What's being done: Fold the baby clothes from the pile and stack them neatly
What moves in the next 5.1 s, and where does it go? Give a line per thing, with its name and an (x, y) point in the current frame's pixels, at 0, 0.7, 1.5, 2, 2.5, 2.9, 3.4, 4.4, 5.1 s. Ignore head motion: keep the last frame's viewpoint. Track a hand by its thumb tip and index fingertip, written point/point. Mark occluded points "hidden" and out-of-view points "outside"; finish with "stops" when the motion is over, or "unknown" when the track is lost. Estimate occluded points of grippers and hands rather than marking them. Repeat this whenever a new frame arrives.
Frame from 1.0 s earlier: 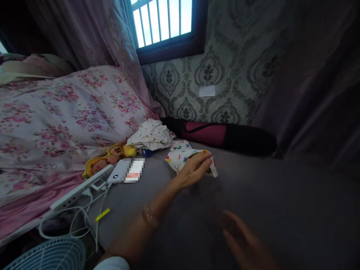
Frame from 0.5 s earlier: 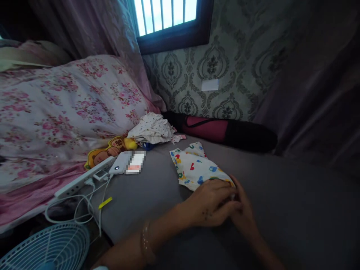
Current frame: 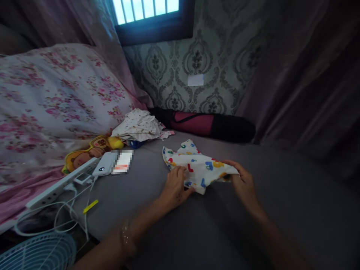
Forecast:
white baby shirt with colorful letters: (198, 167) (231, 172) (231, 199) (225, 197) (231, 202) (242, 188) (247, 148) (256, 144) (249, 144)
left hand: (194, 189)/(188, 170) (197, 180)/(201, 179) (201, 177)/(195, 182) (193, 190)/(190, 189) (192, 188)/(189, 187) (207, 162)/(204, 162) (215, 106)/(212, 109) (227, 77)/(217, 85) (223, 90)/(215, 93)
right hand: (231, 172)/(223, 163) (284, 171)/(276, 164) (287, 227)/(280, 223) (231, 189)/(232, 198) (237, 204)/(238, 205) (271, 179)/(262, 176) (300, 118)/(295, 126) (316, 91)/(302, 98) (307, 89)/(299, 95)

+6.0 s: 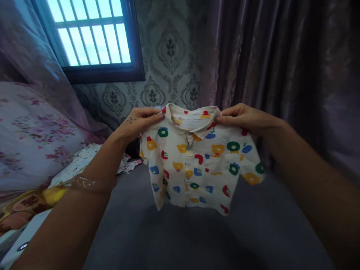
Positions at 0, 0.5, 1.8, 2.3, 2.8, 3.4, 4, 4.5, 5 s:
white baby shirt with colorful letters: (192, 160) (192, 154) (178, 174) (180, 237) (185, 235) (182, 218) (181, 214) (184, 220) (183, 222)
left hand: (165, 116)/(166, 115) (168, 118)/(168, 121) (104, 113)/(108, 97) (157, 168)/(156, 168) (165, 183)/(166, 183) (167, 174)/(168, 175) (168, 172)/(169, 170) (200, 181)/(203, 180) (202, 183)/(201, 178)
right hand: (216, 120)/(213, 126) (208, 124)/(207, 125) (230, 114)/(225, 113) (198, 166)/(202, 169) (198, 182)/(200, 182) (195, 176)/(197, 176) (203, 167)/(204, 178) (214, 182)/(214, 182) (218, 178)/(217, 175)

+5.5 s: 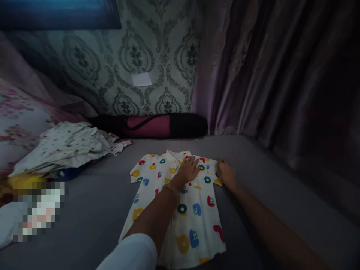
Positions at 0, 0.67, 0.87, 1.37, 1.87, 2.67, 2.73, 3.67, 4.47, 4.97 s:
white baby shirt with colorful letters: (177, 202) (175, 203) (172, 197) (170, 194) (170, 193) (172, 201) (172, 201) (175, 199) (174, 202) (174, 206)
left hand: (200, 168)/(198, 160) (141, 157)/(140, 156) (142, 157)/(143, 155) (147, 156)/(146, 160) (134, 158)/(133, 157) unknown
right hand: (219, 165)/(217, 164) (181, 160)/(178, 158) (161, 163)/(157, 160) (155, 164)/(159, 156) (155, 164)/(157, 156) (165, 161)/(165, 154) (175, 164)/(173, 158) (219, 239)/(215, 216) (232, 242)/(217, 221) (234, 248)/(219, 238)

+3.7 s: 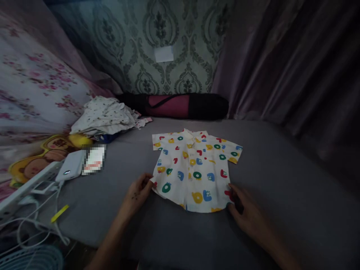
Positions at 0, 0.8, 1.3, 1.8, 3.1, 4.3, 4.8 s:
left hand: (154, 180)/(155, 179) (148, 185)/(154, 176) (144, 190)/(149, 184) (161, 155)/(158, 160) (187, 204)/(186, 208) (211, 157)/(210, 151) (215, 161)/(211, 150)
right hand: (231, 201)/(229, 185) (242, 205)/(230, 189) (244, 209)/(231, 201) (209, 171)/(205, 161) (206, 209)/(202, 212) (229, 156)/(230, 152) (233, 159)/(235, 154)

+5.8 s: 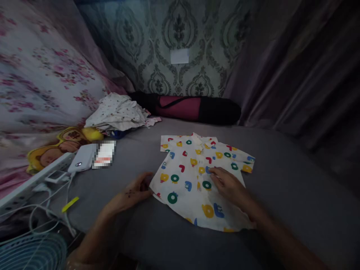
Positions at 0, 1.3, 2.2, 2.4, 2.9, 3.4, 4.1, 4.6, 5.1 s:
left hand: (154, 190)/(154, 175) (202, 166)/(200, 155) (171, 205)/(179, 184) (176, 194)/(180, 183) (242, 158)/(241, 162) (263, 169)/(254, 159) (240, 143)/(244, 142) (215, 140)/(213, 139) (205, 146)/(207, 143)
right hand: (213, 175)/(208, 172) (208, 160)/(208, 152) (218, 243)/(206, 210) (231, 269)/(211, 238) (247, 199)/(248, 210) (247, 202)/(246, 207) (246, 210)/(241, 194) (235, 223)/(226, 198) (232, 229)/(222, 218)

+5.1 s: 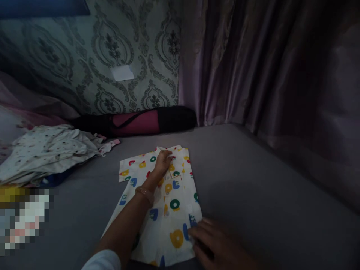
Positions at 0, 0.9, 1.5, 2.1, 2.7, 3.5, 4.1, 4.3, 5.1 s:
left hand: (170, 158)/(172, 154) (197, 241)/(199, 213) (201, 248)/(201, 219) (168, 212)/(170, 195) (174, 224)/(170, 203) (114, 199)/(115, 195) (108, 204)/(114, 205) (107, 204)/(113, 205) (101, 203)/(108, 203)
right hand: (200, 248)/(189, 240) (178, 164)/(182, 155) (174, 162)/(179, 153) (164, 169)/(165, 160) (179, 192)/(179, 176) (177, 250)/(164, 223) (142, 183)/(143, 170) (138, 193)/(139, 179) outside

